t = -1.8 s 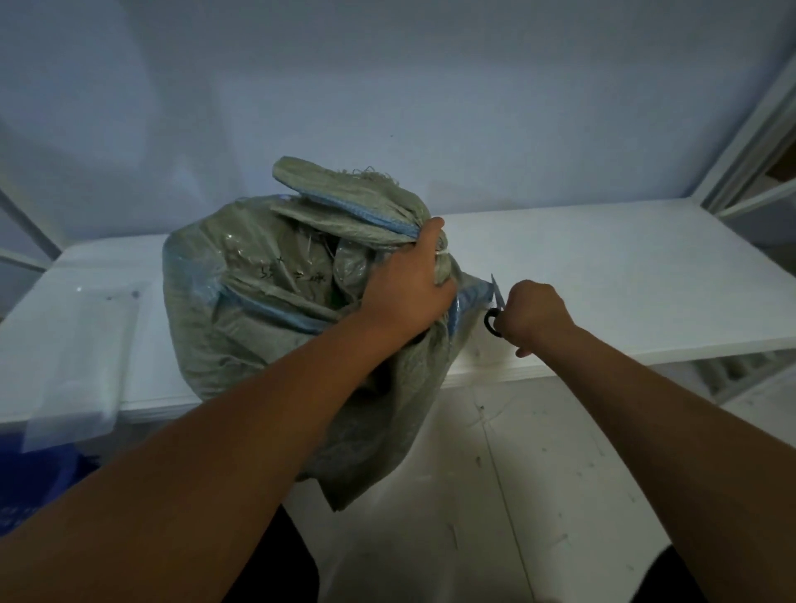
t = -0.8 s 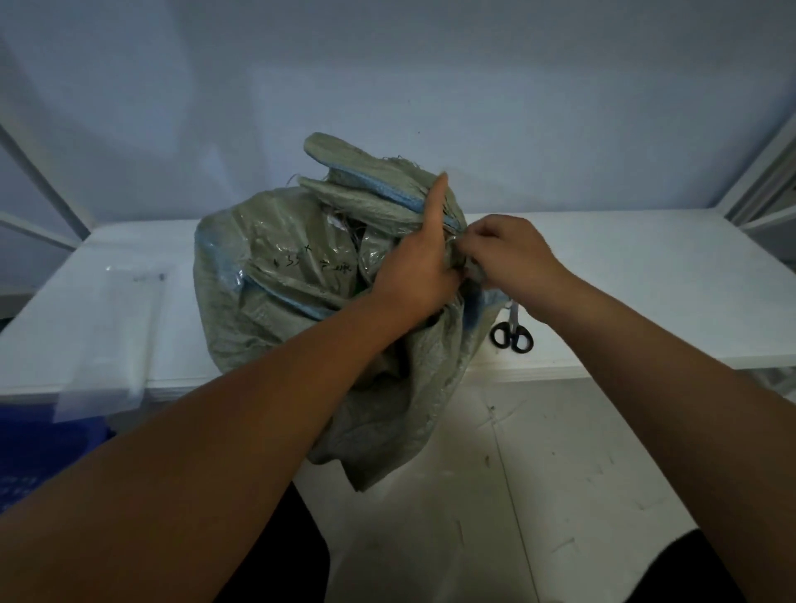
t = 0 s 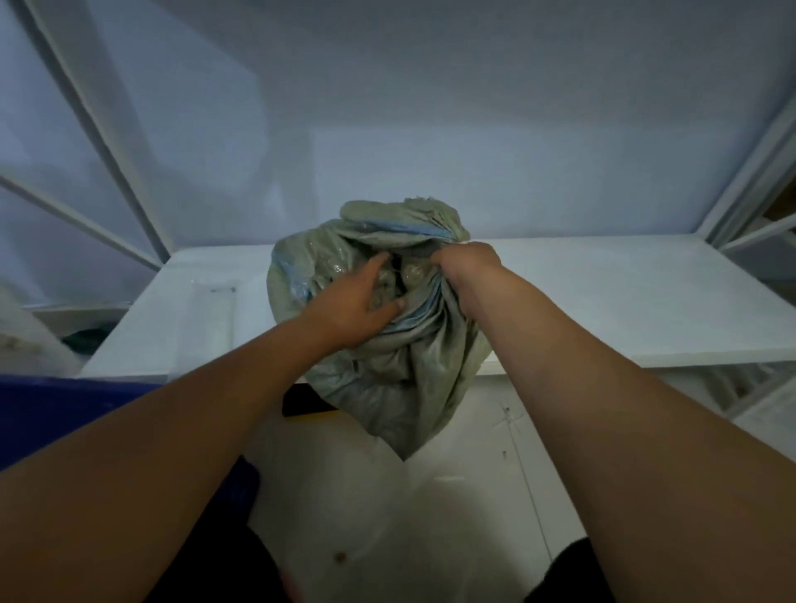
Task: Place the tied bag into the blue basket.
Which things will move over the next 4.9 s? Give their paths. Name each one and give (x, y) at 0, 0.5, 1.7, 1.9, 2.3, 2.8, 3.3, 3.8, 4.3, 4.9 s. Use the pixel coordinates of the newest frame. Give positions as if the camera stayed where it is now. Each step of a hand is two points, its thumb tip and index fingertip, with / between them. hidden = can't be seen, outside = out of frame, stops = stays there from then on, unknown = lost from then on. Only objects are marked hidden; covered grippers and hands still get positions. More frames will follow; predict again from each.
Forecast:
green woven sack: (379, 323) (371, 322) (366, 269) (358, 263) (347, 254) (320, 249) (150, 254) outside outside outside
left hand: (403, 299)/(385, 251) (370, 310)/(363, 418) (370, 250)/(392, 249) (355, 239)/(382, 230) (326, 213)/(362, 194) (297, 199)/(335, 178) (95, 182)/(157, 167) outside outside outside
right hand: (428, 258)/(436, 258) (419, 294)/(422, 279) (370, 251)/(358, 252) (362, 246)/(366, 234) (337, 231)/(337, 195) (308, 223)/(306, 184) (113, 225)/(115, 176) outside outside outside

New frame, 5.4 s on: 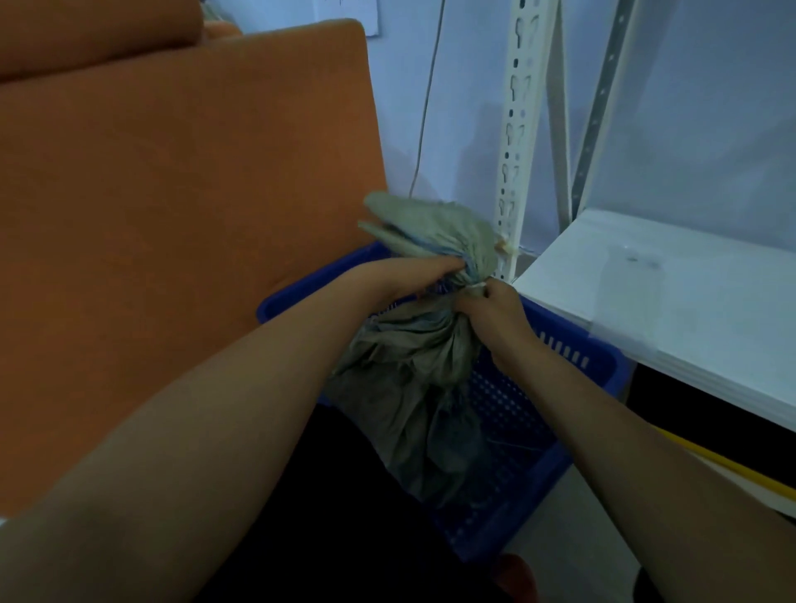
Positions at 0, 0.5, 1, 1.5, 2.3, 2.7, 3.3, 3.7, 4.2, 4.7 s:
green woven sack: (417, 367) (418, 379) (452, 372) (444, 327) (433, 361) (432, 389) (451, 415) (435, 391) (431, 387) (423, 395)
left hand: (466, 258)/(454, 268) (459, 249)/(445, 240) (460, 351)/(479, 307) (391, 240)/(394, 240) (392, 266)/(398, 272) (432, 363)/(429, 347) (520, 438)/(497, 390) (473, 260)/(467, 270) (375, 197)/(395, 199) (491, 307)/(483, 213)
right hand: (457, 303)/(454, 303) (417, 324)/(418, 324) (471, 239)/(471, 248) (480, 192)/(476, 205) (469, 287)/(463, 259) (448, 320)/(458, 308) (512, 287)/(521, 282) (478, 307)/(476, 294) (475, 308)/(472, 273) (477, 316)/(462, 299)

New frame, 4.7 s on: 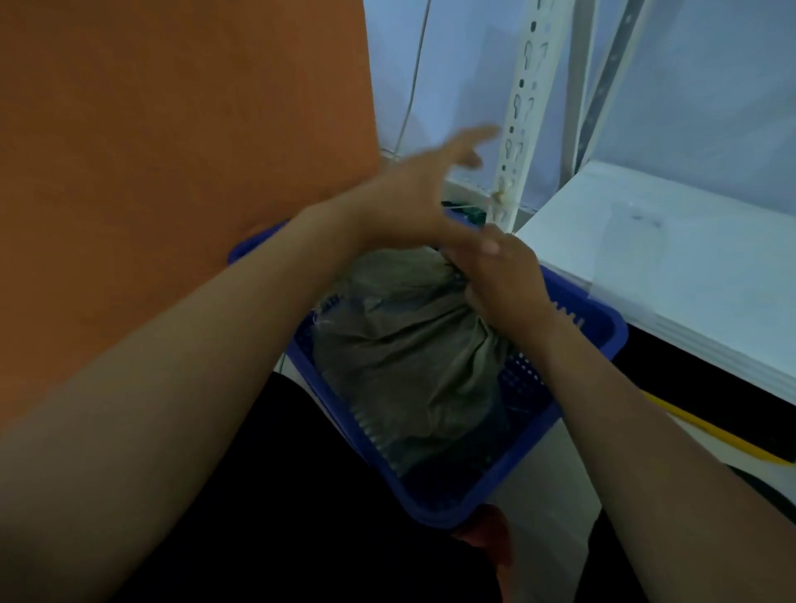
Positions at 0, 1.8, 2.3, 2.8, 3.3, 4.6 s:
green woven sack: (410, 354) (416, 351) (411, 356) (420, 369) stops
left hand: (497, 259)/(493, 146) (369, 173)/(359, 152) (395, 268)/(388, 260) (389, 336)/(404, 267) (401, 353)/(399, 303) (406, 405)/(405, 350)
right hand: (473, 270)/(457, 250) (478, 280)/(475, 265) (465, 298)/(474, 257) (443, 333)/(467, 258) (470, 348)/(477, 328) (455, 376)/(454, 346)

